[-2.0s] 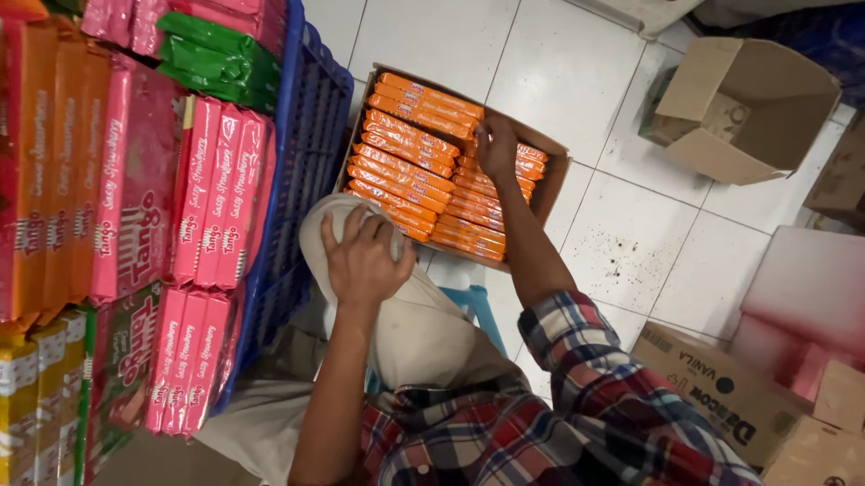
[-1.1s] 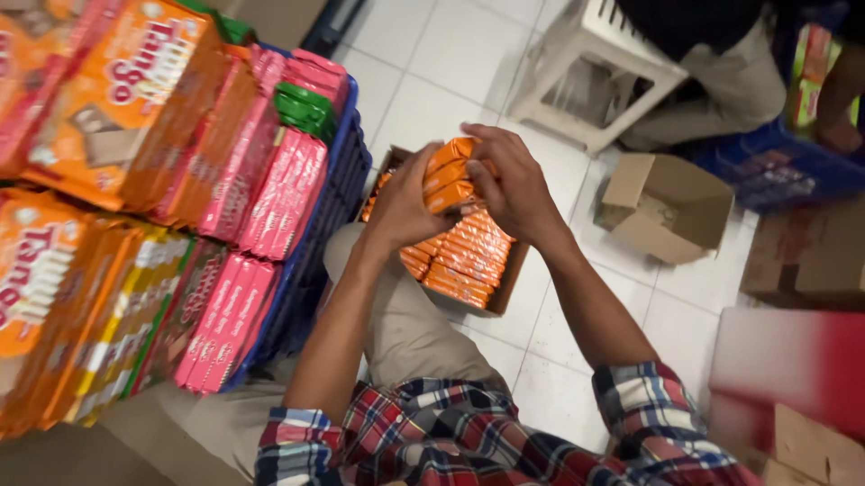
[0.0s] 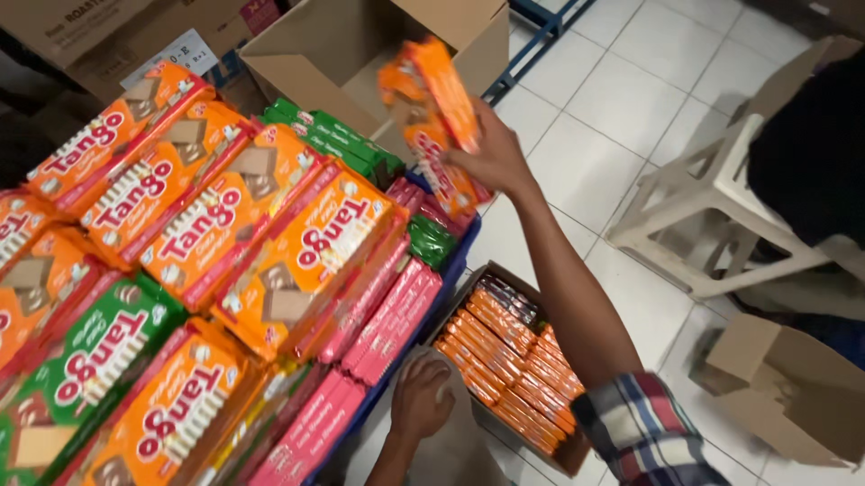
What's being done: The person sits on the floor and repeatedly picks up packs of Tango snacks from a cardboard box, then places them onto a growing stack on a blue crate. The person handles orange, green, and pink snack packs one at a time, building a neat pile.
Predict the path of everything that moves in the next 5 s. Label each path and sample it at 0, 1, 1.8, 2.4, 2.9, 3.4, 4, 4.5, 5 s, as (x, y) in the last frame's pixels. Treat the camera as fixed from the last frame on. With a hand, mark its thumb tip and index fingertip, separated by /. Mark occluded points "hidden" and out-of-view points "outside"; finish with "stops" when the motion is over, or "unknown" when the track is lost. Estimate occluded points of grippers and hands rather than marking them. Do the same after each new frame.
bunch of orange Tango wafer packs: (432, 124) (321, 96) (318, 96) (341, 85) (303, 120) stops
left hand: (450, 396)/(452, 379) (450, 384)/(451, 366) (449, 384)/(450, 363) (449, 384)/(450, 366) (450, 385)/(449, 365) (449, 382)/(449, 365) (452, 392)/(453, 374) (462, 430)/(460, 419) (464, 413)/(459, 410)
right hand: (446, 161)/(459, 104) (335, 130)/(349, 92) (330, 132)/(341, 87) (351, 103)/(350, 49) (316, 124)/(319, 130) (321, 106)/(330, 94) (544, 352)/(539, 342) (541, 367)/(540, 360) (530, 339)/(529, 335)

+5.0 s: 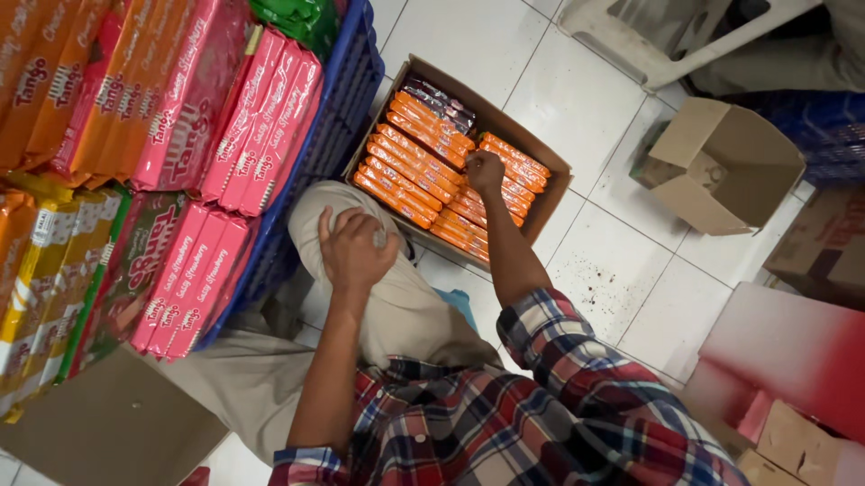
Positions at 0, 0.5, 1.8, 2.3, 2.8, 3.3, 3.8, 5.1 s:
bunch of orange Tango wafer packs: (431, 130) (457, 155) outside outside outside outside outside outside
right hand: (463, 150)/(462, 147) (466, 132)/(467, 127) (347, 240)/(338, 185) (356, 226)/(342, 206) (357, 215)/(345, 195) (357, 215)/(345, 197) (349, 220)/(338, 201) (337, 223)/(326, 210)

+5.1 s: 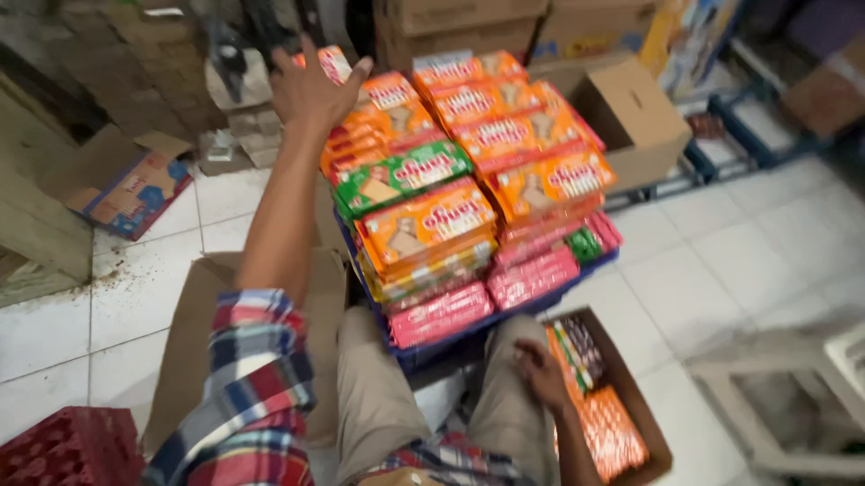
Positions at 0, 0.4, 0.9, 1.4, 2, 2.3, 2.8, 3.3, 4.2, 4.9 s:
bunch of orange Tango wafer packs: (324, 84) hidden hidden hidden hidden hidden hidden hidden (346, 83) (346, 83)
bunch of orange Tango wafer packs: hidden (563, 371) (563, 371) (564, 366) (576, 356) (587, 370) (620, 367) (666, 305) (432, 64) (416, 62)
left hand: (373, 63)/(302, 36) (548, 403)/(539, 385) (544, 417)/(543, 413) (553, 413)/(545, 410) (551, 415)/(545, 410) (550, 412)/(546, 409) (561, 411)/(561, 389) (648, 328)/(639, 255) (427, 47)/(410, 58) (454, 79)/(424, 50)
right hand: (520, 356)/(516, 345) (563, 407)/(564, 401) (576, 414)/(580, 410) (575, 401)/(581, 399) (619, 377)/(611, 382) (600, 356)/(602, 357) (613, 380)/(630, 342) (763, 351)/(809, 307) (492, 370)/(509, 349) (491, 369)/(507, 349)

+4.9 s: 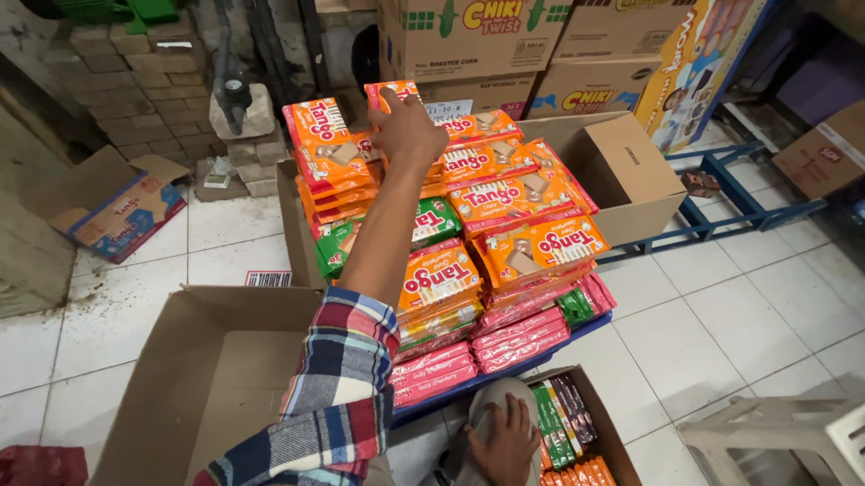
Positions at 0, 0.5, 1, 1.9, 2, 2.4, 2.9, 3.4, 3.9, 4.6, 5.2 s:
bunch of orange Tango wafer packs: (401, 119) (384, 121) (380, 126) hidden hidden hidden hidden hidden (373, 128) stops
bunch of orange Tango wafer packs: (538, 432) (538, 432) (538, 432) (538, 432) (538, 432) (536, 420) (531, 413) (582, 437) (439, 322) (358, 244) (351, 249)
left hand: (438, 138)/(410, 108) (427, 141)/(384, 111) (426, 132)/(376, 122) outside outside outside/(507, 473) (507, 484)/(512, 465) (540, 446)/(532, 416) (407, 312)/(394, 265) (333, 235)/(322, 225) (401, 327)/(379, 250)
right hand: (469, 433)/(487, 412) (468, 432)/(488, 409) (468, 432)/(486, 406) outside outside/(546, 475) (499, 443)/(526, 423) (509, 431)/(541, 424) (576, 474)/(590, 449) (520, 423)/(527, 392) (476, 443)/(493, 417) (476, 444)/(487, 424)

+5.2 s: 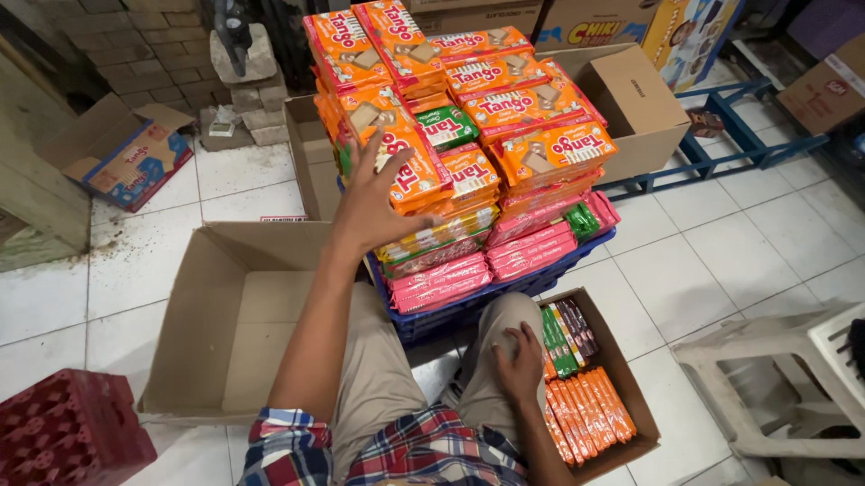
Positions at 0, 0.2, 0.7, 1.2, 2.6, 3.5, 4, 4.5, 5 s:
bunch of orange Tango wafer packs: (562, 427) (562, 427) (562, 427) (562, 427) (562, 427) (562, 411) (568, 398) (643, 341) (538, 134)
left hand: (439, 223)/(414, 156) (425, 208)/(409, 153) (463, 232)/(430, 182) (547, 401)/(549, 389) (541, 395)/(536, 381) (544, 395)/(533, 382) (546, 393)/(537, 382) (624, 369)/(620, 297) (547, 110)/(491, 76)
right hand: (497, 347)/(506, 331) (495, 347)/(505, 331) (507, 347)/(519, 332) (532, 426)/(548, 414) (568, 460)/(572, 466) (546, 393)/(572, 394) (549, 404)/(581, 388) (691, 332)/(723, 304) (506, 347)/(522, 319)

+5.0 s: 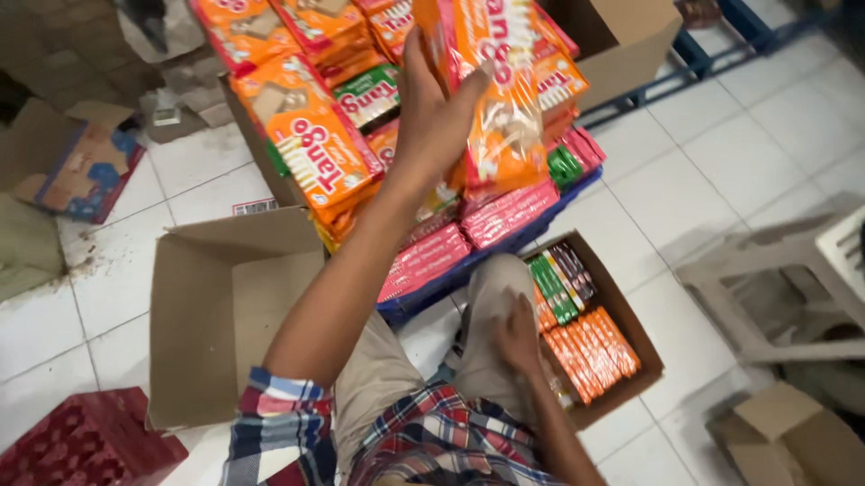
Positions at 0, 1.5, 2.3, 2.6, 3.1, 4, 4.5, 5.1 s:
bunch of orange Tango wafer packs: (489, 88) (394, 78) (389, 77) (387, 79) (381, 110) hidden hidden hidden
left hand: (484, 70)/(415, 29) (438, 176)/(451, 110) (448, 173)/(455, 120) (453, 154)/(472, 125) (544, 355)/(554, 344) (523, 338)/(516, 327) (523, 333)/(517, 323) (528, 333)/(522, 324)
right hand: (495, 315)/(509, 284) (479, 320)/(496, 294) (481, 321)/(497, 294) (479, 320)/(493, 293) (538, 367)/(548, 360) (525, 324)/(533, 326) (536, 328)/(536, 330) (508, 298)/(530, 287)

